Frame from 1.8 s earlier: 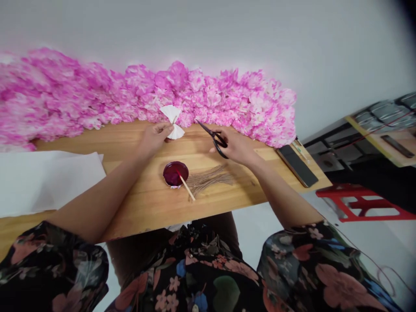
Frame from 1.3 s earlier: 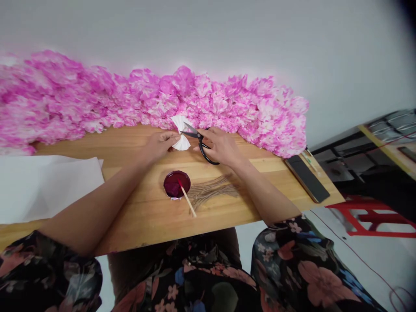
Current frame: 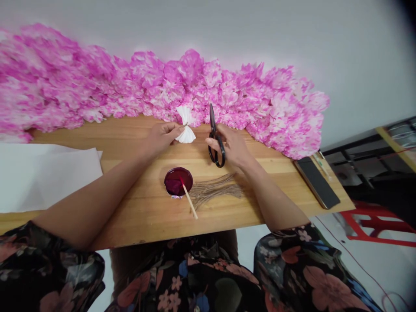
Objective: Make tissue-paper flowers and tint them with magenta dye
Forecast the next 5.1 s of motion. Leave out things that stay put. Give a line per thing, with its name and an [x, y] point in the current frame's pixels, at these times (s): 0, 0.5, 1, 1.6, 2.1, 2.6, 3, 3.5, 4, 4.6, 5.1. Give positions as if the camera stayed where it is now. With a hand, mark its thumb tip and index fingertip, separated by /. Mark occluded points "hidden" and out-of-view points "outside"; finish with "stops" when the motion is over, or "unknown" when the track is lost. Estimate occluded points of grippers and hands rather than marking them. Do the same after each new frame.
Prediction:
white pleated tissue-paper flower: [186, 125] [182, 122] [187, 123] [187, 127] [185, 127] [174, 116] [173, 115] [179, 118] [180, 116] [190, 127] [190, 130]
black scissors: [214, 133] [217, 135] [204, 137] [202, 138] [215, 133] [243, 159] [243, 148] stops
left hand: [183, 128]/[179, 138] [185, 124]/[176, 137] [184, 130]/[180, 137] [186, 132]/[181, 138] [182, 132]/[179, 136] [173, 122]/[166, 128] [172, 121]/[167, 127] [182, 122]/[173, 130] [183, 119]/[173, 127] [190, 141]/[185, 139] [181, 133]/[180, 137]
right hand: [203, 136]/[208, 137] [200, 141]/[204, 128] [199, 143]/[198, 130] [199, 142]/[200, 131] [209, 136]/[210, 132] [216, 138]/[206, 129] [194, 131]/[191, 133] [225, 242]/[230, 247] [213, 244]/[204, 244] [200, 139]/[198, 128] [194, 133]/[188, 134]

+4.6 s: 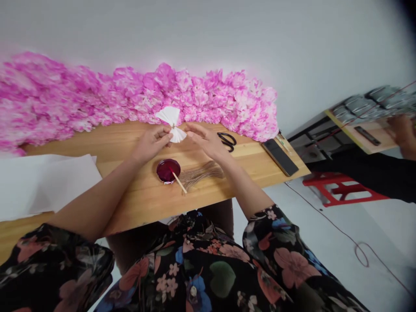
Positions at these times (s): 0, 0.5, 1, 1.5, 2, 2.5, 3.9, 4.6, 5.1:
white pleated tissue-paper flower: [173, 126] [174, 128] [174, 133] [178, 135] [175, 137] [173, 134] [182, 133] [176, 135] [179, 131]
left hand: [175, 137]/[170, 136] [166, 132]/[166, 136] [172, 133]/[170, 137] [172, 133]/[170, 138] [173, 135]/[172, 136] [170, 131]/[166, 135] [175, 134]/[174, 137] [177, 134]/[171, 134] [167, 125]/[161, 127]
right hand: [183, 134]/[180, 126] [178, 131]/[173, 133] [176, 131]/[176, 138] [180, 130]/[182, 138] [176, 130]/[181, 140] [176, 128]/[177, 134] [181, 123]/[188, 133] [179, 134]/[175, 124] [181, 132]/[180, 133]

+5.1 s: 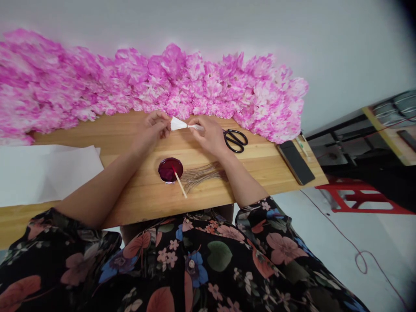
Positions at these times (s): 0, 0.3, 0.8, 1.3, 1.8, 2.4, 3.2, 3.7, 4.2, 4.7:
white pleated tissue-paper flower: [185, 126] [183, 128] [181, 125] [184, 130] [184, 129] [185, 134] [186, 132] [184, 132] stops
left hand: [172, 119]/[166, 120] [182, 129]/[181, 122] [175, 127]/[177, 127] [180, 130]/[180, 132] [179, 129]/[180, 125] [181, 136]/[179, 140] [184, 135]/[176, 143] [184, 131]/[178, 142] [181, 129]/[177, 137] [180, 134]/[177, 140]
right hand: [187, 127]/[187, 128] [184, 130]/[183, 130] [198, 117]/[196, 117] [184, 130]/[183, 131] [185, 129]/[184, 130] [185, 136]/[182, 136] [185, 133]/[183, 134] [184, 130]/[183, 132] [185, 128]/[184, 131] [185, 130]/[184, 136]

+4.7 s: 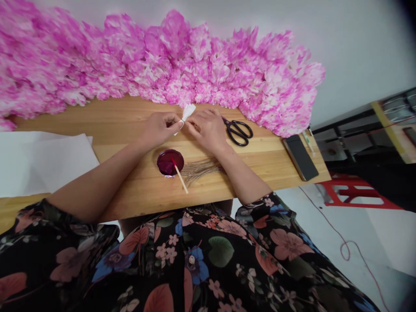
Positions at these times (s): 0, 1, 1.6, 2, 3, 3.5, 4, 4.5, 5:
left hand: [180, 124]/[177, 130] [180, 128]/[178, 132] [183, 129]/[179, 134] [181, 125]/[178, 129] [182, 119]/[177, 126] [182, 113]/[176, 127] [184, 119]/[184, 124] [176, 129]/[172, 124] [174, 128]/[176, 123]
right hand: [186, 120]/[185, 126] [186, 120]/[184, 125] [192, 115]/[189, 121] [185, 118]/[183, 123] [186, 115]/[187, 116] [186, 120]/[181, 117] [184, 118]/[185, 124] [192, 128]/[190, 125] [194, 128]/[188, 121]

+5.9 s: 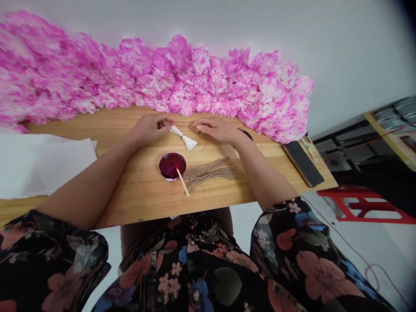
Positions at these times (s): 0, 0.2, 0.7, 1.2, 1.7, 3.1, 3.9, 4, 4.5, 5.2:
white pleated tissue-paper flower: [183, 137] [183, 137] [186, 120] [180, 116] [185, 121] [187, 135] [187, 122] [186, 121] [183, 121] [182, 120]
left hand: [170, 128]/[174, 127] [172, 129]/[172, 128] [178, 122]/[175, 126] [185, 122]/[182, 132] unknown
right hand: [194, 127]/[189, 129] [183, 133]/[184, 136] [192, 126]/[191, 128] [185, 129]/[181, 125] [198, 110]/[195, 111] [190, 117]/[189, 112] [191, 114]/[194, 113] [189, 115]/[193, 114] [186, 124]/[189, 124] [189, 120]/[193, 127]

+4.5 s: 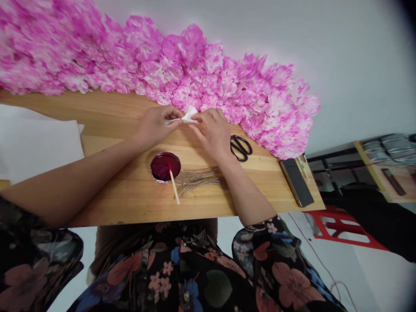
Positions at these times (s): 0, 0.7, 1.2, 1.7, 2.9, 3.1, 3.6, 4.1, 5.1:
left hand: [182, 122]/[182, 123] [177, 119]/[180, 119] [179, 122]/[182, 122] [177, 120]/[179, 119] [177, 121]/[179, 121] [179, 122]/[183, 123] [176, 119]/[178, 120] [178, 121]/[181, 122] [175, 116]/[175, 119]
right hand: [188, 123]/[190, 123] [191, 119]/[194, 127] [187, 125]/[189, 127] [194, 119]/[195, 120] [196, 118]/[195, 122] [193, 123]/[192, 123] [197, 120]/[196, 122] stops

